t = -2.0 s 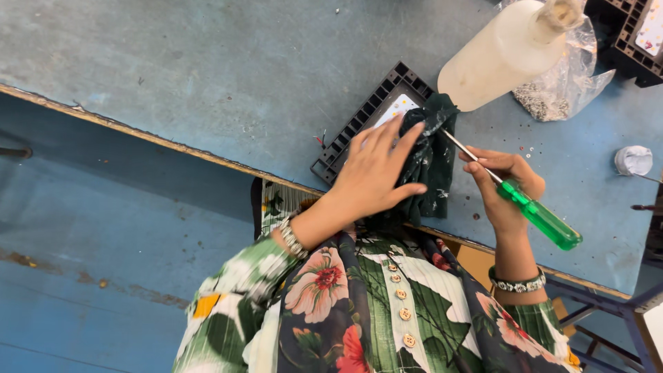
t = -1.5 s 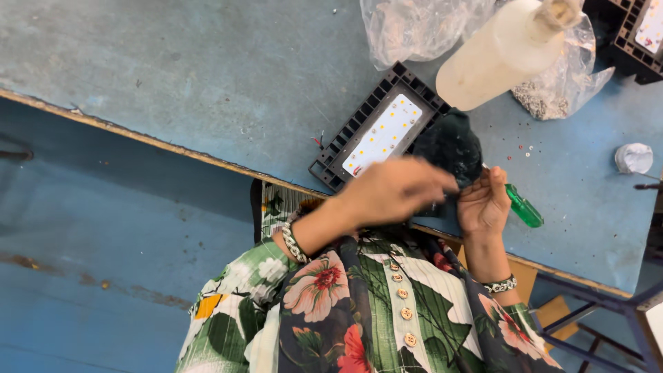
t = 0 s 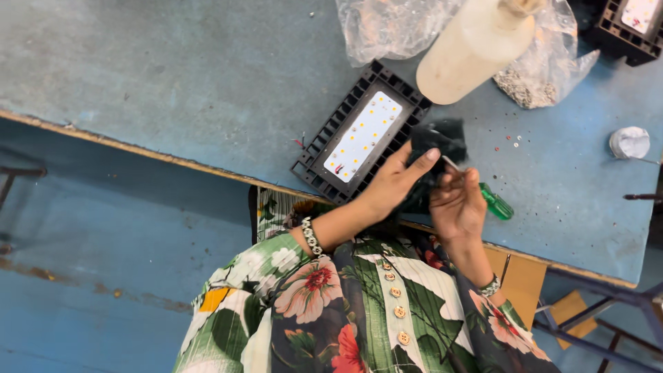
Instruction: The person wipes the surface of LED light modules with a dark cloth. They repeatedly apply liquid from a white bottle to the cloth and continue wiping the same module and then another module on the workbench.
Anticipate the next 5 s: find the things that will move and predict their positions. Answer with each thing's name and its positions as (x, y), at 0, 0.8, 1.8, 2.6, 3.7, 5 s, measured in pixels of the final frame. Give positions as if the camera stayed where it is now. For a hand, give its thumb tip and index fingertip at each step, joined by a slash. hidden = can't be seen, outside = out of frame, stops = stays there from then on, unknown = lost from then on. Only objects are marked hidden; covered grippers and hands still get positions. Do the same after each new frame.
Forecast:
dark green cloth: (435, 150) (446, 168) (453, 151) (425, 194) stops
green-handled screwdriver: (479, 188) (428, 232) (532, 92) (510, 176) (514, 184) (468, 219)
black LED light module: (363, 136) (363, 136) (373, 134) stops
left hand: (435, 159)/(442, 151) (443, 182)/(445, 145) (352, 148)/(349, 125) (352, 148)/(350, 128) (351, 149)/(349, 131) (363, 162)/(352, 137)
right hand: (476, 175)/(465, 175) (440, 164)/(438, 150) (435, 100)/(427, 94) (414, 164)/(413, 159) (423, 174)/(409, 162) (429, 171)/(423, 169)

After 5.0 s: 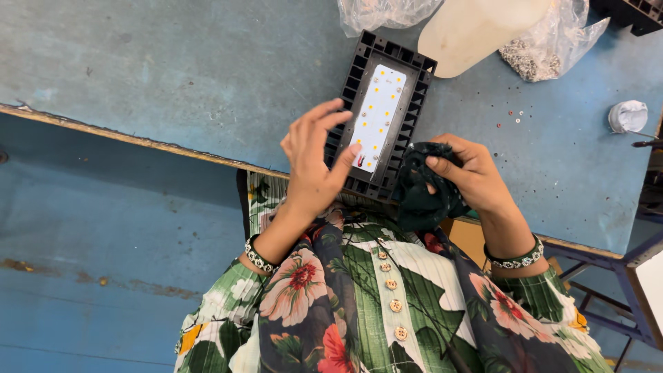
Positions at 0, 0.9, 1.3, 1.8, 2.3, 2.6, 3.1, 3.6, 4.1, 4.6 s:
green-handled screwdriver: (468, 212) (497, 158) (480, 124) (473, 88) (462, 91) (460, 88) (453, 104) (479, 89) (482, 102) (500, 127)
left hand: (358, 148)/(346, 118) (338, 141)/(331, 121) stops
right hand: (429, 159)/(422, 156) (404, 169)/(386, 159) (388, 176)/(383, 167) (382, 163)/(383, 156) (382, 163)/(380, 155) (383, 163)/(382, 154) (380, 171)/(378, 163) (381, 166)/(379, 159) stops

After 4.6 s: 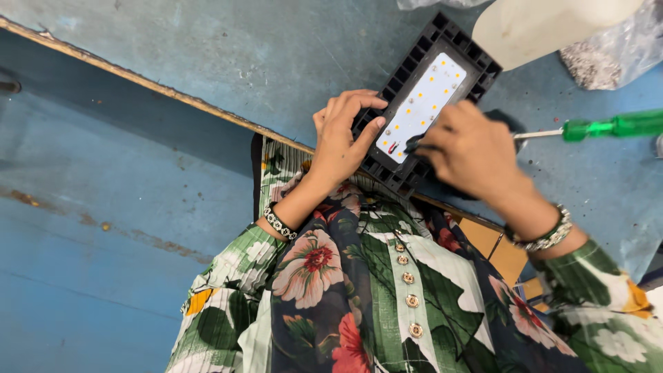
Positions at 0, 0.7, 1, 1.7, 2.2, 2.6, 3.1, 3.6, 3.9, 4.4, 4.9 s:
dark green cloth: (456, 190) (458, 190) (472, 163) (460, 178) (475, 159) (476, 161) (478, 152) (469, 160) (420, 183) (503, 205) (474, 180)
green-handled screwdriver: (567, 132) (577, 135) (604, 111) (582, 136) (618, 112) (596, 142) (609, 117) (598, 137) (548, 199) (506, 241) (472, 229)
black LED light module: (421, 108) (422, 111) (422, 109) (422, 111) (421, 111) (422, 114) (419, 112) (419, 113) (422, 114) (429, 119) (429, 119)
left hand: (382, 121)/(381, 105) (383, 123)/(381, 108) (383, 124)/(381, 109) (384, 124)/(381, 109) (383, 127)/(381, 114) (382, 125)/(382, 114) (383, 126)/(382, 114) (383, 126)/(382, 115) (382, 128)/(381, 116) (391, 130)/(386, 106) (450, 216)/(440, 181)
right hand: (425, 152)/(427, 147) (425, 151)/(430, 147) (443, 117)/(452, 112) (436, 137)/(443, 129) (458, 95)/(471, 90) (459, 95)/(470, 90) (468, 74)/(483, 73) (459, 85)/(474, 86) (415, 179)/(424, 171) (557, 162)/(547, 159) (537, 135)/(511, 140)

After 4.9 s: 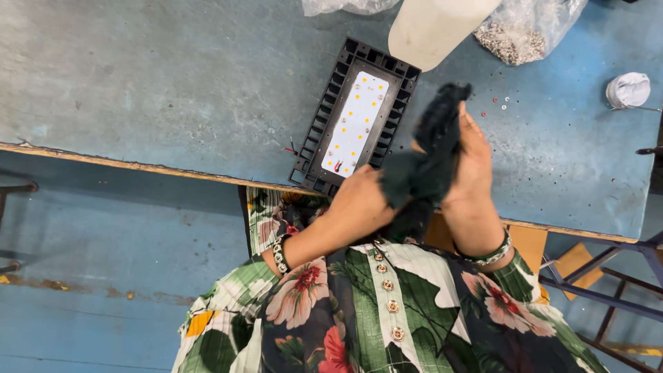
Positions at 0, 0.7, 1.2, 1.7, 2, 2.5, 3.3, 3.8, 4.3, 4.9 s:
dark green cloth: (427, 166) (306, 137) (252, 119) (257, 109) (247, 127) (250, 80) (258, 66) (275, 130) (297, 139) (300, 129)
green-handled screwdriver: (442, 213) (397, 206) (543, 158) (515, 142) (503, 148) stops
white plastic bottle: (440, 23) (440, 23) (440, 23) (440, 23) (440, 23) (440, 23) (440, 23) (440, 23) (440, 23) (410, 35)
left hand: (416, 205)/(401, 173) (322, 176)/(323, 160) (241, 166)/(198, 104) (270, 66)/(230, 42) (250, 49)/(249, 58) (276, 4)/outside (331, 64)/(349, 58) (312, 179)/(312, 170) (313, 144)/(313, 118) (324, 141)/(328, 112)
right hand: (468, 109)/(446, 120) (453, 202)/(422, 220) (488, 115)/(484, 123) (439, 133)/(447, 130) (406, 158)/(414, 133) (389, 150)/(401, 122) (377, 151)/(387, 130) (379, 150)/(386, 133) (425, 84)/(523, 39) (396, 66)/(416, 23)

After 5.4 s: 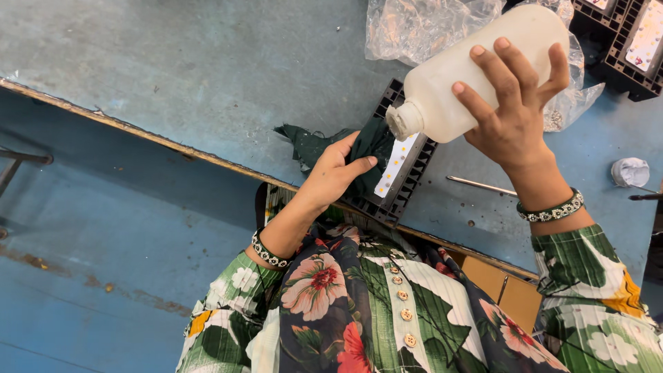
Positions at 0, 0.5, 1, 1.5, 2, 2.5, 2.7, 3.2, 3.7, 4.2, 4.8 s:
dark green cloth: (352, 150) (345, 145) (329, 124) (328, 133) (330, 138) (337, 159) (332, 157) (326, 174) (325, 176) (340, 185) (344, 190)
white plastic bottle: (479, 75) (514, 78) (531, 98) (542, 112) stops
left hand: (374, 162)/(383, 138) (364, 145)/(364, 125) (393, 124)/(398, 119) (378, 143)/(393, 135) (381, 153)/(388, 145) (329, 187)/(351, 171) (334, 191)/(355, 172) (370, 222)/(386, 206) (371, 218)/(385, 206) (357, 214)/(379, 206) (363, 215)/(381, 213)
right hand: (460, 107)/(456, 89) (470, 116)/(556, 68) (484, 126)/(552, 113) (422, 188)/(444, 157) (419, 177)/(435, 152) (415, 179)/(433, 154) (413, 179)/(431, 154) (405, 183)/(426, 156) (406, 182)/(425, 158) (411, 181)/(427, 160) (414, 182)/(428, 162)

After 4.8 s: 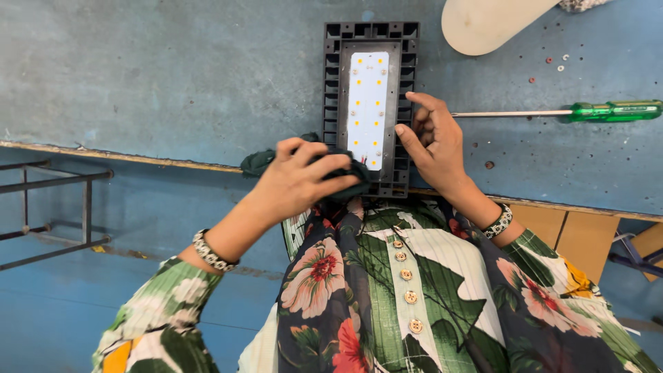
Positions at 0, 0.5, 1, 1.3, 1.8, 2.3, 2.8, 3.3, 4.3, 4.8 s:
dark green cloth: (306, 164) (304, 162) (300, 164) (298, 158) (295, 152) (308, 170) (299, 168) (275, 151) (270, 121) (284, 119)
left hand: (334, 186)/(355, 179) (350, 193)/(367, 179) (365, 185)/(376, 176) (352, 181)/(362, 175) (346, 180)/(354, 173) (373, 190)/(380, 171) (373, 175)/(381, 161) (248, 131)/(259, 116) (340, 159)/(353, 145) (357, 151)/(370, 139)
right hand: (400, 126)/(412, 96) (400, 127)/(406, 104) (400, 128)/(405, 106) (399, 128)/(406, 106) (397, 130)/(403, 108) (399, 125)/(404, 105) (400, 123)/(402, 108) (397, 124)/(400, 109) (400, 127)/(403, 113) (402, 122)/(406, 110)

